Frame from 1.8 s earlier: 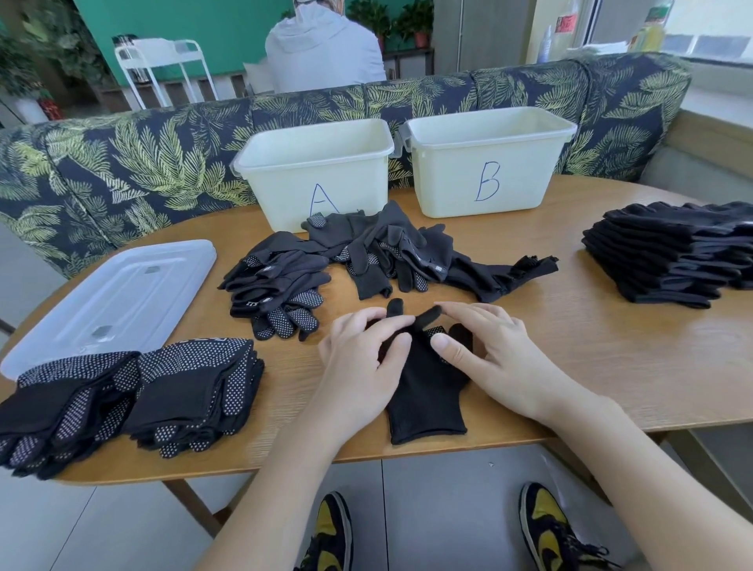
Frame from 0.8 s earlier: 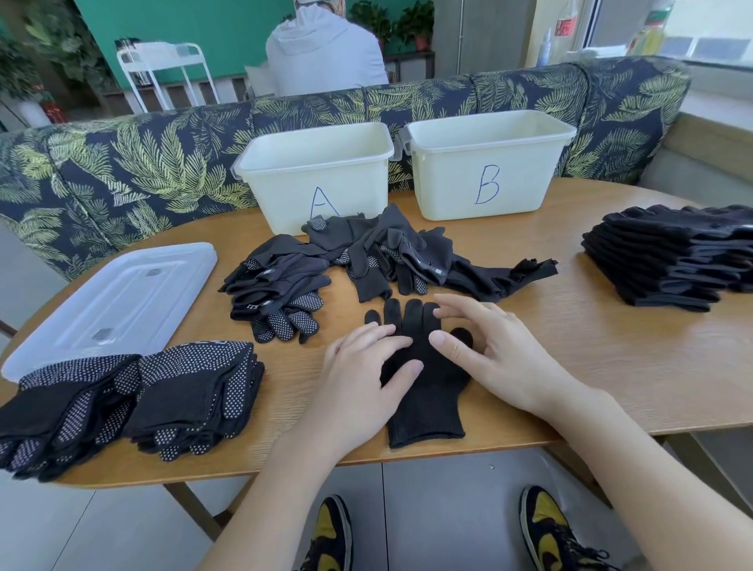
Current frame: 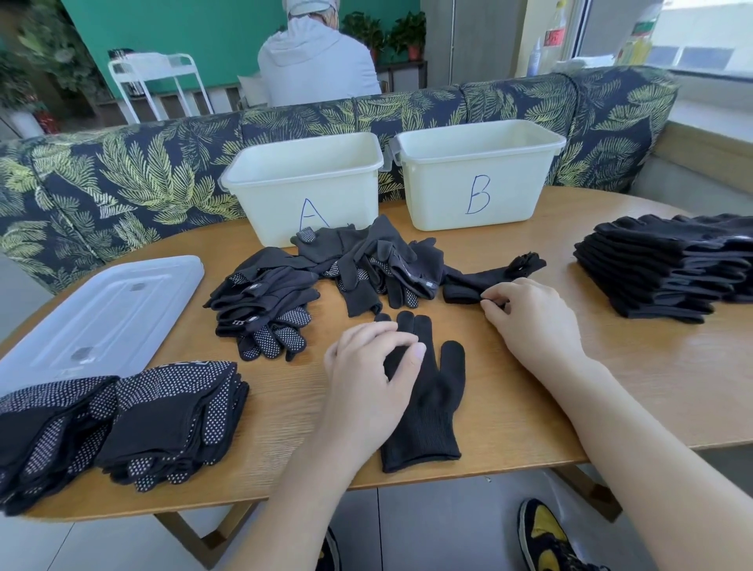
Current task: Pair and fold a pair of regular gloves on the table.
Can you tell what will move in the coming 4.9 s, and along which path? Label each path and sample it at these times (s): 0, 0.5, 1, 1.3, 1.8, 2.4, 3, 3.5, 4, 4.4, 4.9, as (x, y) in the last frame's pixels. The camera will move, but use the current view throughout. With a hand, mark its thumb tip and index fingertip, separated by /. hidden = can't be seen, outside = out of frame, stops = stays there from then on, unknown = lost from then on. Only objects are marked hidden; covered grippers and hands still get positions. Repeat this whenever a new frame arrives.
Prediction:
black full-finger glove with dotted palm: (273, 332) (273, 332) (273, 332) (273, 332) (273, 332) (270, 328) (312, 270) (378, 313) (382, 366) (408, 351) (399, 360)
black fingerless glove: (485, 281) (496, 272) (508, 232) (484, 273) (487, 290) stops
left hand: (420, 345)/(421, 341) (444, 326)/(445, 296) (428, 325)/(421, 288) (405, 321)/(401, 291) (315, 355)/(316, 335) (293, 353)/(294, 335) (308, 311)/(289, 289) (354, 303)/(367, 289) (352, 300)/(360, 338) (367, 303)/(345, 355) (378, 334)/(383, 340)
right hand: (489, 299)/(484, 297) (524, 249)/(515, 250) (567, 207)/(557, 205) (509, 271)/(506, 268) (378, 321)/(378, 325) (292, 307)/(297, 311) (324, 193)/(323, 199) (418, 226)/(416, 241) (404, 362)/(404, 299) (436, 275)/(425, 296) (446, 333)/(443, 333)

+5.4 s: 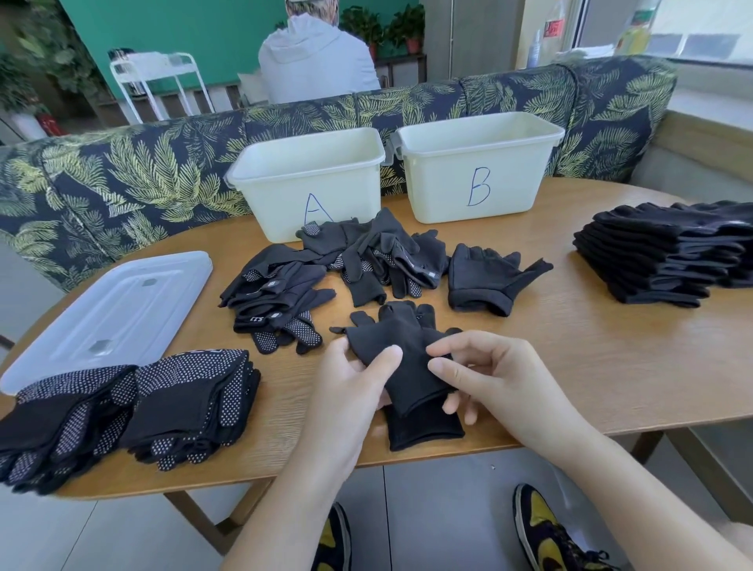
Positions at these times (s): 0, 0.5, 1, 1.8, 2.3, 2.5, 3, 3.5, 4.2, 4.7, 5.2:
black full-finger glove with dotted palm: (402, 353) (412, 362) (421, 368) (419, 368) (419, 365) (421, 368) (422, 368) (421, 371) (413, 369) stops
left hand: (396, 348)/(384, 332) (407, 384)/(410, 346) (419, 393)/(417, 354) (420, 388)/(409, 357) (444, 398)/(431, 356) (432, 376)/(414, 338) (431, 380)/(413, 337) (402, 329)/(407, 308) (410, 303)/(430, 289) (404, 295)/(407, 272) (366, 291)/(374, 277)
right hand: (434, 360)/(431, 354) (439, 338)/(435, 322) (463, 325)/(459, 332) (453, 334)/(454, 326) (431, 323)/(427, 304) (406, 320)/(411, 295) (423, 312)/(428, 288) (426, 315)/(435, 285) (420, 361)/(420, 327) (422, 362)/(419, 326) (424, 356)/(424, 332)

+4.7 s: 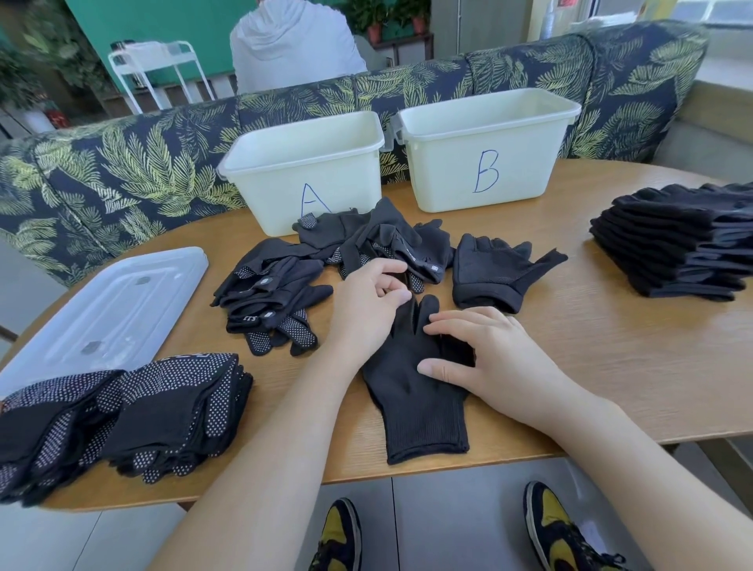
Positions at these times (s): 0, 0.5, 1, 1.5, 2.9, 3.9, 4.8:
left hand: (405, 291)/(407, 266) (364, 288)/(371, 272) (348, 328)/(355, 305) (344, 327)/(345, 298) (362, 315)/(358, 279) (414, 451)/(410, 425) (413, 465)/(408, 435)
right hand: (422, 365)/(420, 324) (424, 358)/(426, 331) (408, 361)/(410, 336) (374, 306)/(359, 298) (381, 300)/(372, 280) (438, 440)/(439, 439) (444, 488)/(437, 434)

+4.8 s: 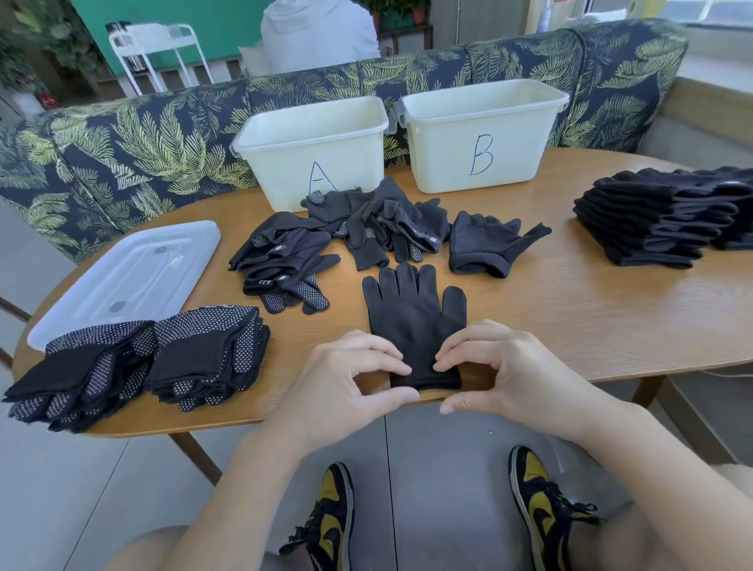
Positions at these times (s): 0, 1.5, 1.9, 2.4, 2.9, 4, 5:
black full-finger glove with dotted palm: (414, 328) (425, 320) (423, 318) (411, 319) (418, 321) (461, 322) (433, 333)
black full-finger glove with dotted palm: (413, 323) (423, 308) (420, 308) (413, 308) (418, 314) (460, 326) (433, 337)
left hand: (415, 393)/(410, 371) (399, 289)/(389, 254) (396, 288)/(389, 258) (402, 292)/(420, 289) (411, 299)/(420, 292) (453, 338)/(458, 305) (413, 324)/(424, 309)
right hand: (440, 411)/(435, 372) (440, 293)/(447, 298) (437, 288)/(444, 283) (415, 339)/(411, 323) (440, 341)/(430, 328) (474, 311)/(478, 308) (446, 300)/(442, 284)

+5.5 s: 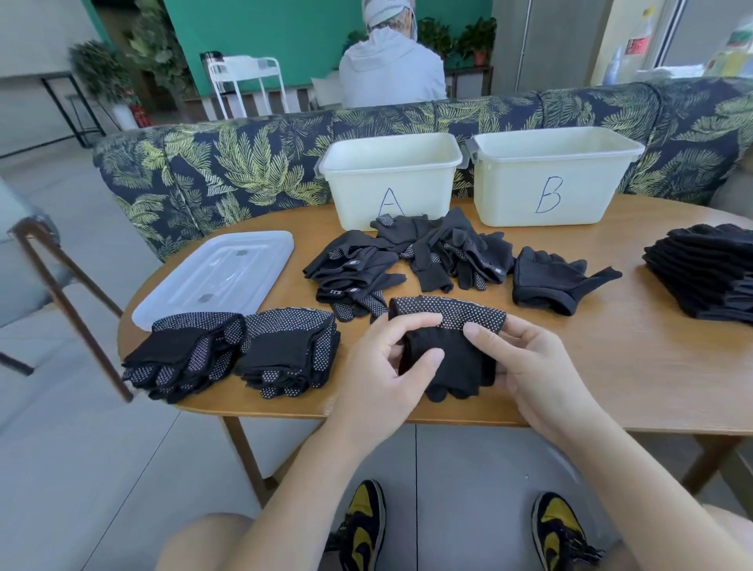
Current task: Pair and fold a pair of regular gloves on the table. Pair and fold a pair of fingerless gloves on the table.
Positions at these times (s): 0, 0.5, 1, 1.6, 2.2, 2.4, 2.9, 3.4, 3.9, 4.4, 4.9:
black full-finger glove with dotted palm: (449, 347) (315, 327) (281, 323) (285, 334) stops
black full-finger glove with dotted palm: (449, 352) (317, 332) (284, 327) (286, 339) stops
black fingerless glove: (551, 280) (551, 280) (551, 280) (551, 280) (551, 280) (551, 280) (551, 280) (551, 277) (556, 300) (521, 332) (515, 326)
left hand: (435, 352)/(440, 317) (298, 325)/(288, 293) (261, 318)/(254, 295) (267, 326)/(260, 306) (267, 330)/(275, 312) (266, 325)/(274, 317) (433, 331)/(442, 324) (515, 327)/(516, 310) (516, 313)/(514, 296) (467, 323)/(477, 322) (478, 347)/(481, 338)
right hand: (473, 329)/(462, 311) (341, 298)/(335, 302) (296, 301)/(306, 315) (298, 316)/(333, 327) (299, 337)/(303, 309) (305, 334)/(308, 305) (487, 317)/(481, 310) (544, 301)/(554, 280) (549, 336)/(549, 322) (532, 376)/(525, 360) (517, 347)/(519, 328)

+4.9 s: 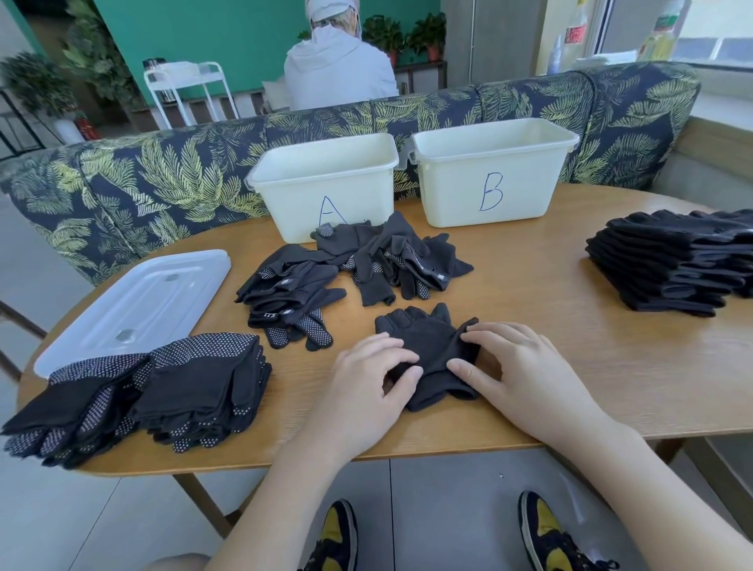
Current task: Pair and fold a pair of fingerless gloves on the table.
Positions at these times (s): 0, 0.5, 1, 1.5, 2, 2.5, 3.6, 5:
black fingerless glove: (428, 356) (407, 347) stops
black fingerless glove: (431, 260) (431, 260) (432, 258) (438, 236) (423, 252) (428, 332) (420, 334) (417, 348)
left hand: (416, 366)/(420, 354) (385, 328)/(395, 323) (385, 326)/(397, 322) (389, 319)/(402, 312) (397, 299)/(388, 268) (401, 329)/(402, 310) (399, 342)/(398, 305) (407, 359)/(403, 327)
right hand: (455, 363)/(461, 339) (442, 297)/(443, 294) (434, 279)/(435, 278) (469, 237)/(459, 244) (472, 243)/(467, 242) (486, 313)/(479, 324) (447, 329)/(454, 307) (424, 364)/(419, 329)

